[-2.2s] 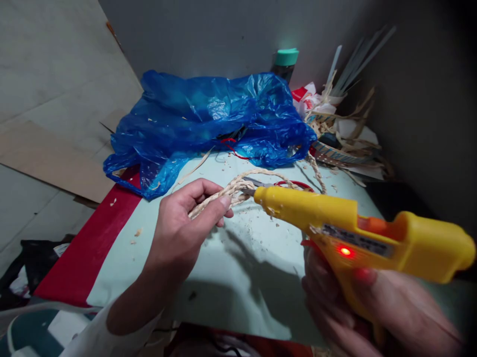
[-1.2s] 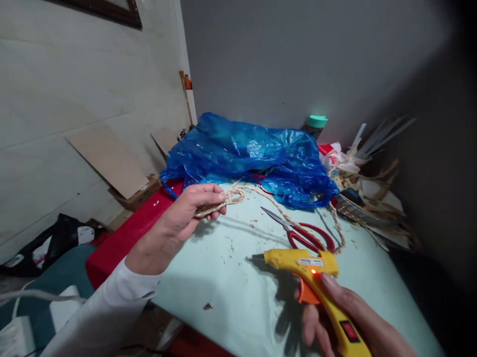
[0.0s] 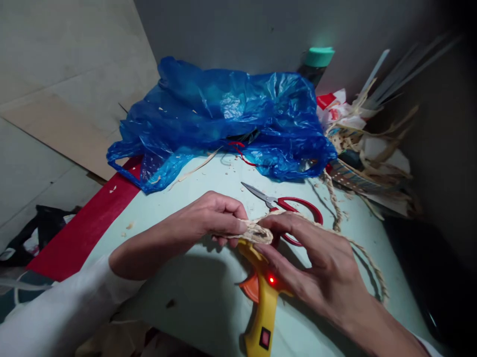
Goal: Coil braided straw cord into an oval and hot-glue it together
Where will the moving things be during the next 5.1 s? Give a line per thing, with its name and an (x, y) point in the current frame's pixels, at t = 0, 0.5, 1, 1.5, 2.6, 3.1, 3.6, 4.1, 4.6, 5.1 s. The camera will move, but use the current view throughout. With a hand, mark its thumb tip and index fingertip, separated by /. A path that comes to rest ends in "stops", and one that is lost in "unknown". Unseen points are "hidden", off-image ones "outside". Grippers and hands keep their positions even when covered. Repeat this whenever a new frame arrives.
braided straw cord coil: (246, 232) (249, 236) (247, 227) (279, 200) (273, 192) (278, 179) (318, 205) (328, 200) (329, 211) (333, 209)
left hand: (251, 230)/(247, 237) (251, 237)/(249, 245) (244, 205)/(253, 202) (288, 219)/(291, 220) (307, 229)/(309, 223) (291, 208)/(283, 227) (310, 232)/(307, 271) (301, 232)/(290, 262) (294, 239)/(291, 242) (289, 237)/(293, 233)
right hand: (262, 245)/(265, 231) (266, 247)/(268, 240) (275, 239)/(278, 237) (314, 228)/(323, 239) (295, 236)/(310, 233) (303, 255)/(293, 231) (308, 233)/(290, 247) (304, 236)/(292, 235) (300, 236)/(285, 223) (299, 236)/(287, 212)

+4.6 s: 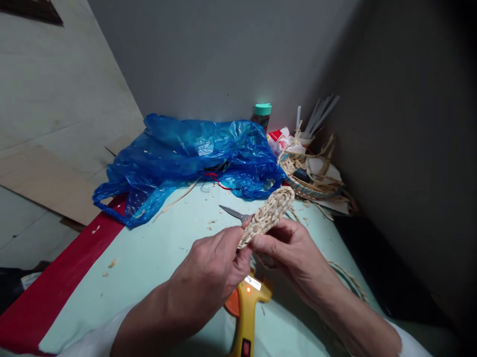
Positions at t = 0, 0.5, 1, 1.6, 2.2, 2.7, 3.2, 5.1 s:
braided straw cord coil: (267, 216) (267, 214) (266, 216) (262, 210) (243, 220) (221, 208) (222, 217) (220, 227)
left hand: (247, 241)/(251, 246) (243, 240)/(249, 238) (241, 241)/(250, 243) (246, 243)/(252, 223) (246, 235)/(247, 223) (233, 219)/(232, 207) (239, 227)/(241, 211) (227, 227)/(227, 236)
right hand: (247, 236)/(241, 230) (247, 237)/(241, 222) (245, 238)/(240, 225) (251, 230)/(245, 225) (250, 236)/(251, 229) (260, 222)/(257, 227) (248, 238)/(254, 228) (245, 321)/(260, 279)

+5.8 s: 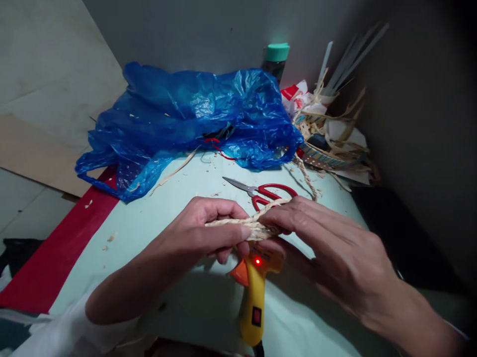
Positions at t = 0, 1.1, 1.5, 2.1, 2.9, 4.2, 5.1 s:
braided straw cord coil: (244, 229) (246, 233) (243, 235) (238, 237) (240, 220) (271, 173) (260, 186)
left hand: (260, 230)/(253, 244) (268, 237)/(259, 244) (257, 242)/(255, 243) (248, 245)/(255, 250) (205, 171)/(204, 141) (215, 178)/(203, 209) (229, 191)/(229, 213)
right hand: (265, 243)/(263, 232) (268, 245)/(268, 245) (269, 250)/(264, 256) (272, 250)/(253, 239) (271, 230)/(274, 230) (323, 197)/(329, 188) (301, 208)/(311, 202)

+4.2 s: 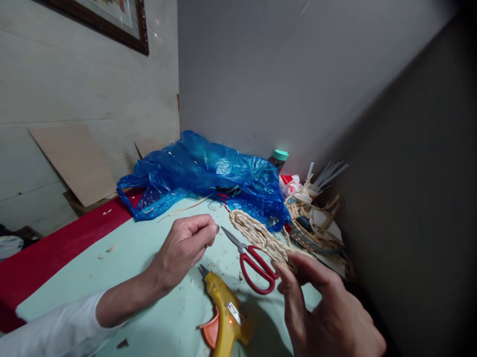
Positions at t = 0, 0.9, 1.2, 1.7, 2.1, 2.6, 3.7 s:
braided straw cord coil: (258, 235) (249, 242) (244, 245) (234, 251) (229, 255) (228, 253) (229, 265)
left hand: (222, 226)/(207, 246) (228, 238)/(223, 256) (242, 262)/(234, 278) (244, 256)/(233, 265) (243, 260)/(230, 270) (245, 258)/(231, 270) (242, 266)/(241, 268)
right hand: (285, 261)/(290, 257) (271, 265)/(278, 263) (267, 266)/(274, 264) (256, 272)/(261, 270) (248, 278)/(250, 270) (246, 279)/(249, 272) (255, 280)/(253, 316)

